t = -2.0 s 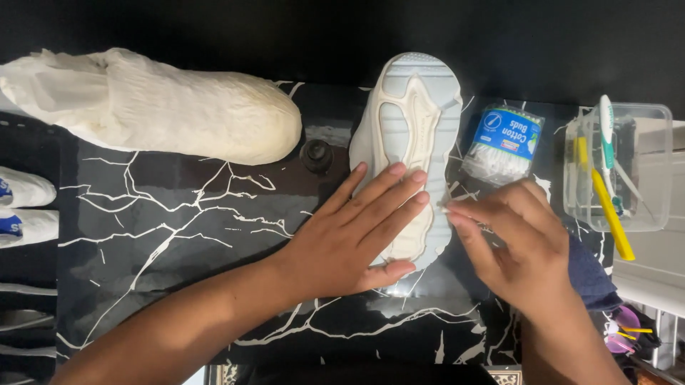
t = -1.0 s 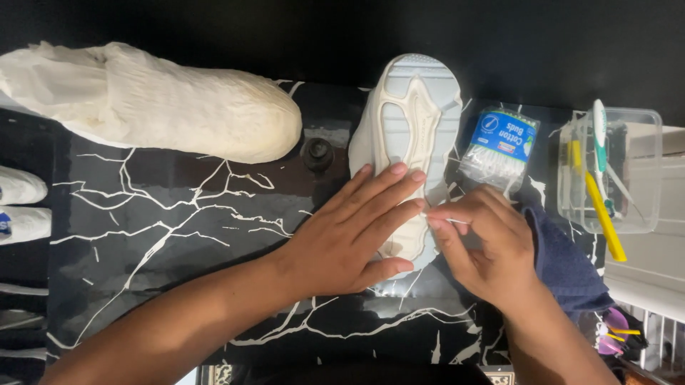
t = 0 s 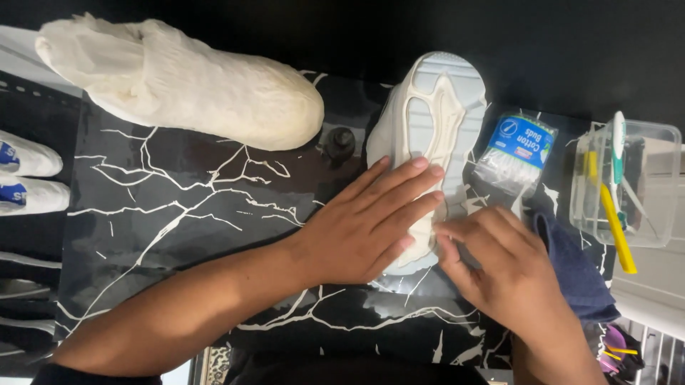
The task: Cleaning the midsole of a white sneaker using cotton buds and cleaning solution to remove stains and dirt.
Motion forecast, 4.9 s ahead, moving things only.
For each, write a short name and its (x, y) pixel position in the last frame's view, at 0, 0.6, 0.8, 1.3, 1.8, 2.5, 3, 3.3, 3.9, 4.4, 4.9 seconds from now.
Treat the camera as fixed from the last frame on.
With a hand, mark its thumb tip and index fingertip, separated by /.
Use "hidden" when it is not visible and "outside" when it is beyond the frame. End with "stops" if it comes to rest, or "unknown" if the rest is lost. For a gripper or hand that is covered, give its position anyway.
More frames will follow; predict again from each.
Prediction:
white cotton bud: (445, 234) (427, 260) (422, 262) (439, 235) (456, 208) (442, 190) hidden hidden hidden (470, 104) hidden
left hand: (414, 236)/(440, 195) (414, 231)/(433, 203) (410, 272)/(445, 194) (388, 238)/(438, 198) (398, 240)/(413, 202) (399, 240)/(423, 186) stops
right hand: (437, 239)/(440, 230) (421, 264)/(430, 259) (417, 272)/(427, 264) (403, 247)/(420, 251) (458, 213)/(454, 205) (446, 192)/(451, 188) (463, 124)/(474, 142) (461, 121)/(465, 134) (462, 91)/(472, 115) (479, 98)/(479, 106) (465, 186)/(456, 183)

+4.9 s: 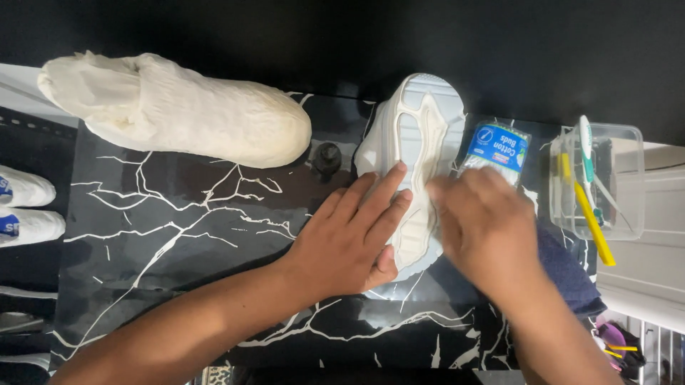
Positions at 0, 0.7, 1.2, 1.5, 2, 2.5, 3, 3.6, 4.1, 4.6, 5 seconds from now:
white cotton bud: hidden hidden hidden hidden (427, 250) (416, 265) (426, 252) (439, 234) (425, 238) (467, 204) (478, 201)
left hand: (389, 245)/(404, 196) (390, 244)/(404, 194) (391, 242)/(405, 195) (389, 242)/(404, 195) (390, 240)/(406, 195) (392, 241)/(407, 194) (391, 242)/(406, 194) (421, 241)/(415, 232) (411, 230)/(405, 233) (388, 229)/(395, 206) (398, 236)/(406, 196)
right hand: (445, 191)/(436, 189) (423, 221)/(407, 217) (410, 270)/(415, 273) (446, 216)/(445, 218) (427, 255)/(434, 252) (416, 273)/(422, 267) (443, 255)/(437, 254) (428, 237)/(427, 231) (421, 239)/(420, 235) (459, 203)/(456, 207) (470, 199)/(468, 201)

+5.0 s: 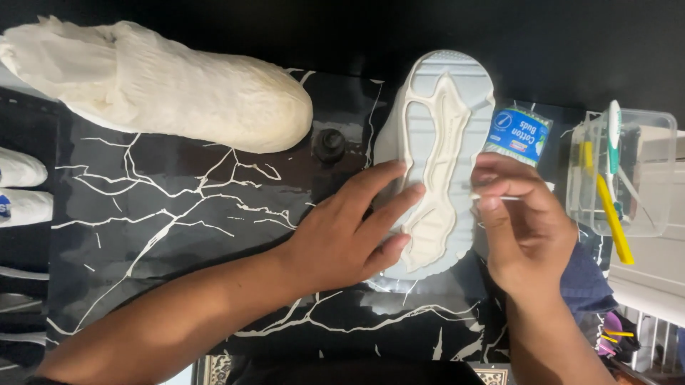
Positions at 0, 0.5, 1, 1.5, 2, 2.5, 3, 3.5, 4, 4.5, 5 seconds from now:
white cotton bud: (496, 197) (498, 193) (500, 193) (498, 193) (517, 193) (490, 198) (489, 192) (489, 165) (476, 174) (480, 208) (494, 217)
left hand: (406, 232)/(417, 190) (387, 234)/(418, 182) (385, 281)/(419, 181) (398, 291)/(417, 184) (406, 263)/(414, 191) (405, 252)/(429, 194) (407, 253)/(428, 195) (409, 253)/(424, 201) stops
right hand: (486, 194)/(484, 196) (488, 190)/(488, 190) (490, 189)/(489, 189) (489, 190)/(488, 190) (507, 190)/(508, 188) (485, 197)/(482, 192) (485, 190)/(481, 187) (489, 161)/(485, 159) (485, 179)/(479, 173) (495, 211)/(485, 205) (497, 220)/(492, 220)

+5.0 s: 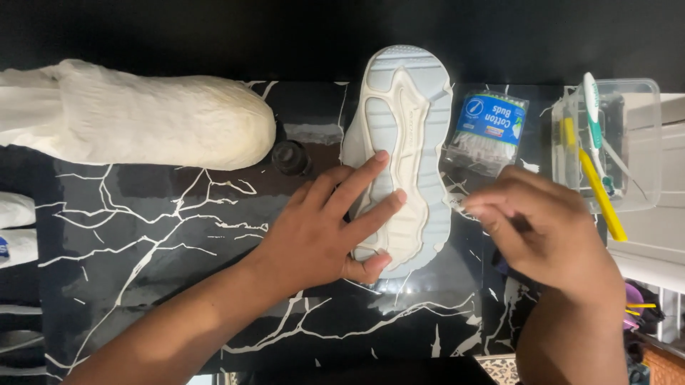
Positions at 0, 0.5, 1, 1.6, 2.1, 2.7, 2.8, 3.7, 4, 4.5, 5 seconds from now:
white sneaker with pale blue sole: (400, 160) (400, 160) (402, 158) (400, 159) (408, 166) (414, 179) (408, 180) (414, 199) (416, 199) (411, 202) (402, 204)
white cotton bud: (471, 209) (469, 233) (466, 222) (458, 189) (488, 181) (493, 177) (483, 176) (482, 193) (499, 181) (508, 174) (453, 130)
left hand: (391, 251)/(396, 198) (392, 252)/(395, 199) (391, 251)/(397, 200) (395, 259)/(373, 179) (388, 282)/(372, 187) (384, 289)/(382, 207) (372, 258)/(381, 207) (386, 277)/(387, 201) (388, 272)/(395, 200) (385, 271)/(411, 212) (379, 269)/(402, 206)
right hand: (474, 212)/(469, 212) (460, 247)/(459, 240) (474, 235)/(474, 234) (451, 191)/(448, 193) (481, 183)/(479, 179) (485, 178)/(484, 176) (474, 175)/(473, 173) (474, 191)/(471, 194) (487, 178)/(488, 180) (494, 169)/(492, 171) (447, 126)/(447, 124)

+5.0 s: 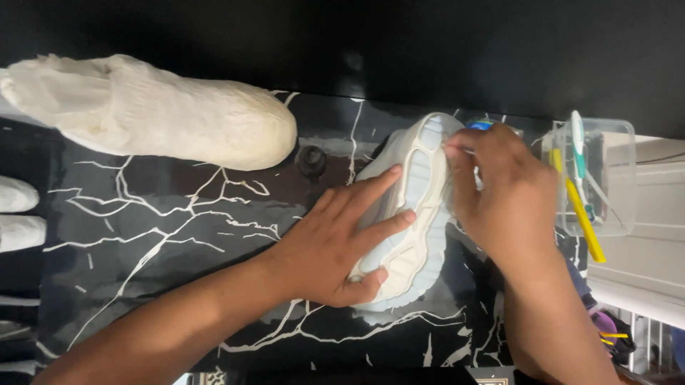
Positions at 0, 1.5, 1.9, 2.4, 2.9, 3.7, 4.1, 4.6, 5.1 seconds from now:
white cotton bud: (460, 149) (439, 151) (430, 149) (446, 149) (435, 147) (440, 137) (433, 153) (440, 156) (429, 152)
left hand: (386, 272)/(412, 213) (391, 272)/(418, 221) (388, 274)/(416, 223) (390, 273)/(418, 222) (394, 273)/(421, 223) (393, 273)/(420, 225) stops
right hand: (455, 145)/(455, 143) (478, 141)/(445, 148) (474, 140)/(437, 142) (468, 138)/(455, 148) (446, 139)/(445, 150) (468, 122)/(449, 132) (458, 135)/(441, 146) (476, 141)/(449, 153) (464, 134)/(437, 149)

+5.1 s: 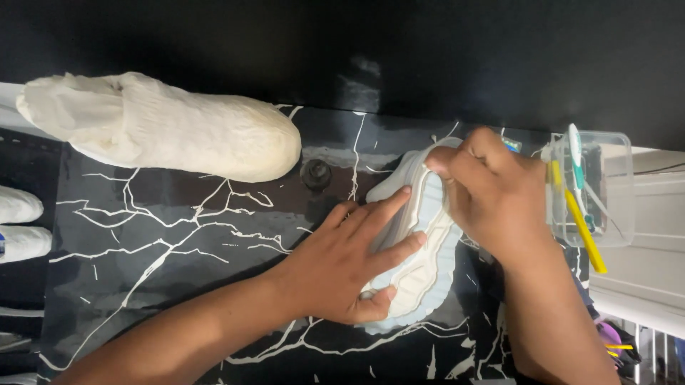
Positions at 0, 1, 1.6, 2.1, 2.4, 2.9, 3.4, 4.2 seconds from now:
white sneaker with pale blue sole: (416, 231) (415, 231) (407, 207) (404, 191) stops
white cotton bud: (429, 166) (441, 160) (467, 193) (439, 227) (439, 228) (436, 237) (428, 238) (422, 237)
small black spray bottle: (316, 174) (316, 174) (316, 174) (316, 174) (322, 184) (361, 249) (371, 255) (374, 255)
left hand: (390, 289)/(418, 240) (390, 288)/(418, 236) (383, 264)/(395, 213) (344, 209)/(308, 170) (339, 186)/(326, 144) (382, 267)/(397, 204) (393, 270)/(414, 217) (395, 267)/(415, 220)
right hand: (463, 148)/(437, 163) (449, 155)/(444, 159) (483, 192)/(470, 207) (438, 226)/(433, 223) (436, 223)/(429, 224) (434, 237)/(430, 235) (421, 238)/(424, 234) (421, 239)/(424, 236)

